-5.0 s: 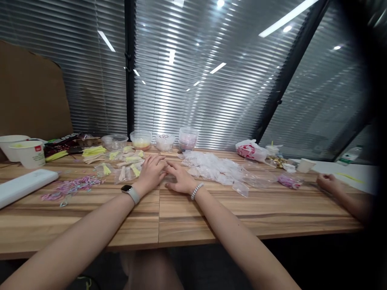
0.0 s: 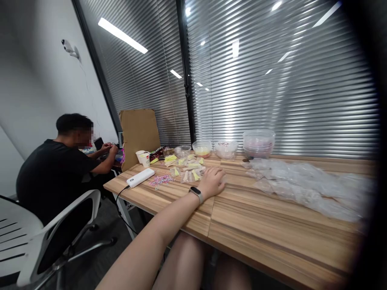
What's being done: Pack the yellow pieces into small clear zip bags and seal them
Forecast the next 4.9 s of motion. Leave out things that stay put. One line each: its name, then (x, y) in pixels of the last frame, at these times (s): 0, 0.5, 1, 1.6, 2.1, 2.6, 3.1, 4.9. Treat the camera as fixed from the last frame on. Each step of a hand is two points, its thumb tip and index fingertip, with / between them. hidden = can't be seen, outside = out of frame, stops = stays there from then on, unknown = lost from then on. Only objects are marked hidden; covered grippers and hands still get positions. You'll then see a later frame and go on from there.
small clear zip bag: hidden hidden hidden (233, 185) (232, 186) (234, 185) (227, 182) (219, 170)
bunch of pale yellow sticks: hidden hidden hidden hidden hidden hidden (276, 146) (227, 167)
left hand: (226, 184)/(228, 175) (226, 183)/(228, 172) (227, 180)/(227, 176) (231, 187)/(238, 180) (232, 187)/(237, 180) (233, 188)/(237, 179) (231, 185)/(232, 175) (225, 174)/(219, 165)

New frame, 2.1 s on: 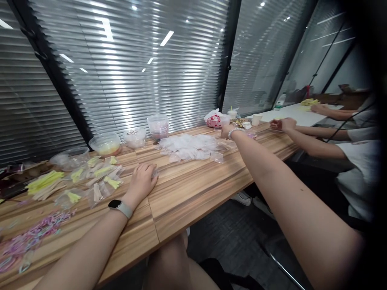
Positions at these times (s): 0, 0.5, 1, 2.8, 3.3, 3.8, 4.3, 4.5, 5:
small clear zip bag: (155, 173) (156, 172) (150, 173) (139, 165) (138, 165) (138, 165) (138, 162) (137, 166) (70, 170)
bunch of pale yellow sticks: hidden hidden (173, 127) (145, 158) (141, 159) (140, 158) (141, 157) hidden hidden
left hand: (156, 175)/(157, 166) (156, 175)/(157, 165) (155, 173)/(152, 163) (146, 166)/(137, 159) (144, 166)/(139, 161) (145, 166)/(140, 161) (142, 165)/(135, 160) (142, 166)/(135, 159) (80, 171)/(58, 171)

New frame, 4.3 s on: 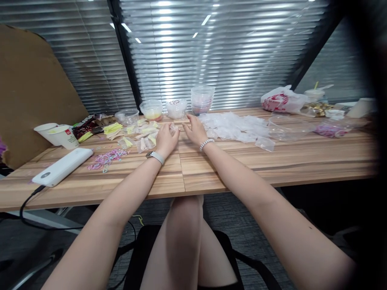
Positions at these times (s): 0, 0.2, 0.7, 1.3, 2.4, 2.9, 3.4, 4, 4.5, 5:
small clear zip bag: (175, 127) (174, 130) (126, 122) hidden hidden hidden hidden hidden hidden hidden
left hand: (179, 130)/(174, 124) (179, 131)/(174, 124) (132, 124)/(119, 121) (144, 130)/(135, 129) (180, 140)/(178, 124) unknown
right hand: (184, 124)/(186, 115) (181, 131)/(183, 119) (178, 138)/(180, 126) (178, 141)/(178, 132) (152, 161)/(141, 143) (151, 161)/(139, 152) (174, 127)/(172, 112) (201, 129)/(208, 123) (203, 136)/(211, 128) (206, 131)/(211, 132)

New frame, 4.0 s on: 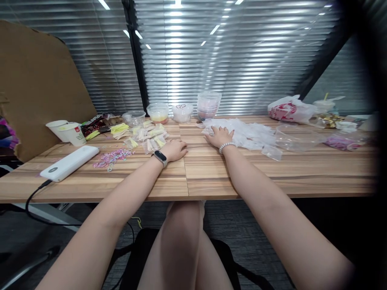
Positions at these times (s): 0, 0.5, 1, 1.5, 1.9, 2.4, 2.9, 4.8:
small clear zip bag: hidden hidden hidden (217, 122) (192, 132) (188, 135) (189, 131) (190, 134)
left hand: (188, 150)/(188, 147) (188, 150)/(188, 148) (189, 150)/(187, 148) (189, 149)/(188, 144) (189, 141)/(183, 126) (192, 144)/(187, 126) (193, 140)/(186, 124) (193, 139)/(190, 130)
right hand: (206, 134)/(214, 128) (208, 140)/(217, 133) (212, 136)/(217, 137) (223, 116)/(222, 117) (193, 127)/(194, 129) (192, 129)/(193, 129) (192, 123)/(193, 128) (191, 120)/(185, 132)

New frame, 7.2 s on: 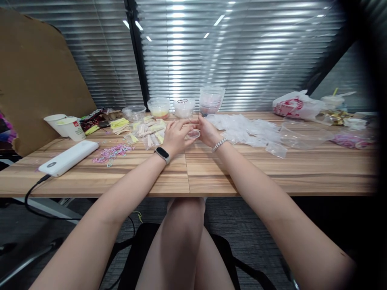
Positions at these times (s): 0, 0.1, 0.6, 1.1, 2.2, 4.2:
right hand: (199, 113)/(191, 121) (199, 112)/(191, 121) (199, 112)/(191, 120) (200, 112)/(192, 120) (197, 110)/(188, 120) (205, 115)/(199, 122)

